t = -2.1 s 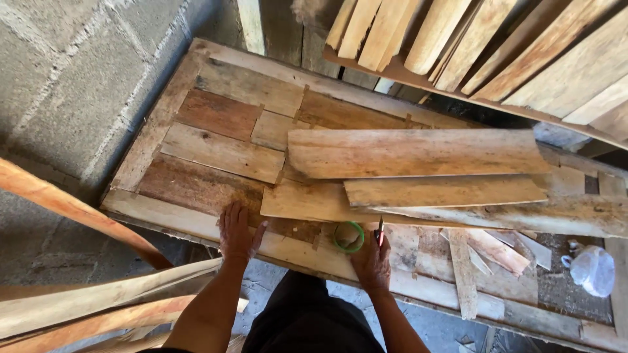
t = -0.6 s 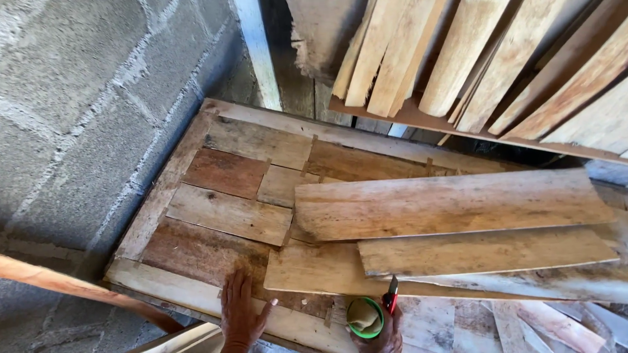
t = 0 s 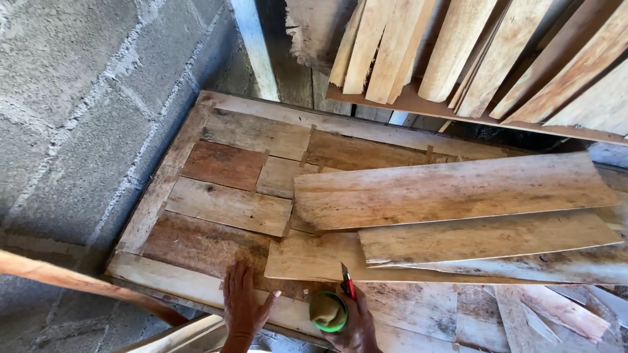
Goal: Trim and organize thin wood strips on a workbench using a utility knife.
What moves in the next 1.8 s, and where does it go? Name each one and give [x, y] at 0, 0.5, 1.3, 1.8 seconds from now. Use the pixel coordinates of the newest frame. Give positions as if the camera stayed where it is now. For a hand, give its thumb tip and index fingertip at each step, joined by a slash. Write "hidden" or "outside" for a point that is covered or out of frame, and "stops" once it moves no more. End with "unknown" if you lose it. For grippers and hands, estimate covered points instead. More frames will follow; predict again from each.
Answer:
green tape roll: [328, 312] [322, 308] [324, 305] [326, 296]

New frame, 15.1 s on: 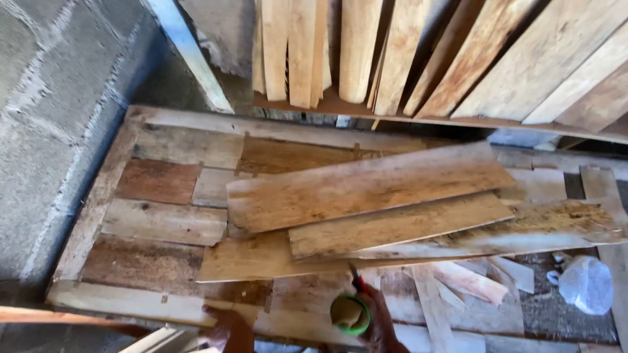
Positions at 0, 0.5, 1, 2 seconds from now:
green tape roll: [349, 314] [364, 207] [355, 188] [350, 179]
red utility knife: [358, 281] [382, 191] [372, 171] [365, 165]
right hand: [340, 321]/[355, 294] [353, 218]/[375, 203] [348, 203]/[365, 182] [347, 193]/[365, 175]

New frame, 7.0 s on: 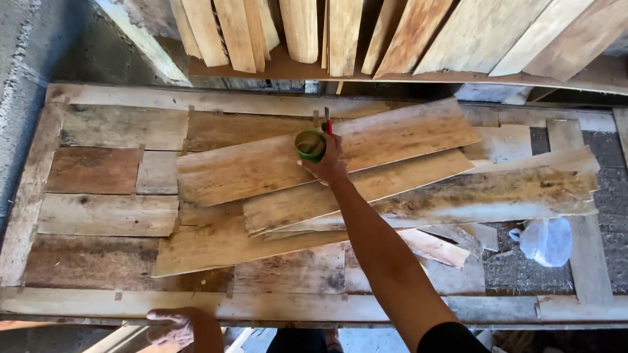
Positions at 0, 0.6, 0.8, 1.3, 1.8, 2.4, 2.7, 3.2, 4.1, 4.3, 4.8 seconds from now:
green tape roll: [310, 145] [378, 177] [431, 189] [514, 156] [496, 155] stops
red utility knife: [328, 124] [403, 155] [459, 167] [550, 144] [526, 144] [520, 139] [522, 140] [522, 141] [523, 143] stops
wide tan wood veneer strip: [329, 152] [329, 152] [339, 166] [325, 159] [318, 159] [310, 152] stops
left hand: [166, 347]/[133, 349] [371, 218]/[365, 195] [406, 206]/[405, 193] [407, 192]/[383, 172] [419, 200]/[394, 190] [444, 243]/[431, 205] [428, 276]/[420, 239] [422, 277]/[411, 239] [416, 279]/[405, 246] [402, 283]/[384, 252] [403, 287]/[382, 250]
right hand: [300, 166]/[321, 137] [364, 186]/[394, 164] [417, 198]/[450, 179] [497, 163]/[533, 153] [483, 162]/[515, 149] [479, 162]/[509, 147] [481, 163]/[512, 147] stops

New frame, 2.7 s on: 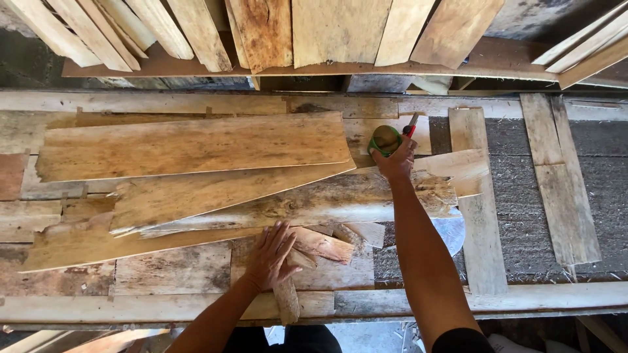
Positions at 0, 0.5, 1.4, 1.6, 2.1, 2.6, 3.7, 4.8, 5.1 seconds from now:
green tape roll: [386, 139] [386, 140] [385, 140] [387, 141] [386, 144] [389, 141] [389, 142] [325, 155] [308, 182]
red utility knife: [410, 126] [410, 127] [410, 129] [412, 130] [410, 133] [412, 131] [411, 130] [347, 132] [327, 156]
left hand: [301, 268]/[293, 232] [297, 269]/[287, 232] [286, 271]/[274, 239] [274, 275]/[255, 245] [277, 280]/[256, 244] [278, 278]/[254, 241] [280, 281]/[256, 243] [274, 269]/[252, 238] [285, 237]/[272, 219]
right hand: [373, 151]/[403, 134] [372, 150]/[403, 135] [370, 146]/[403, 135] [370, 149]/[404, 138] [371, 150]/[404, 138] [373, 148]/[406, 136] [373, 148]/[406, 137] [315, 169]/[341, 143] [302, 198]/[324, 169]

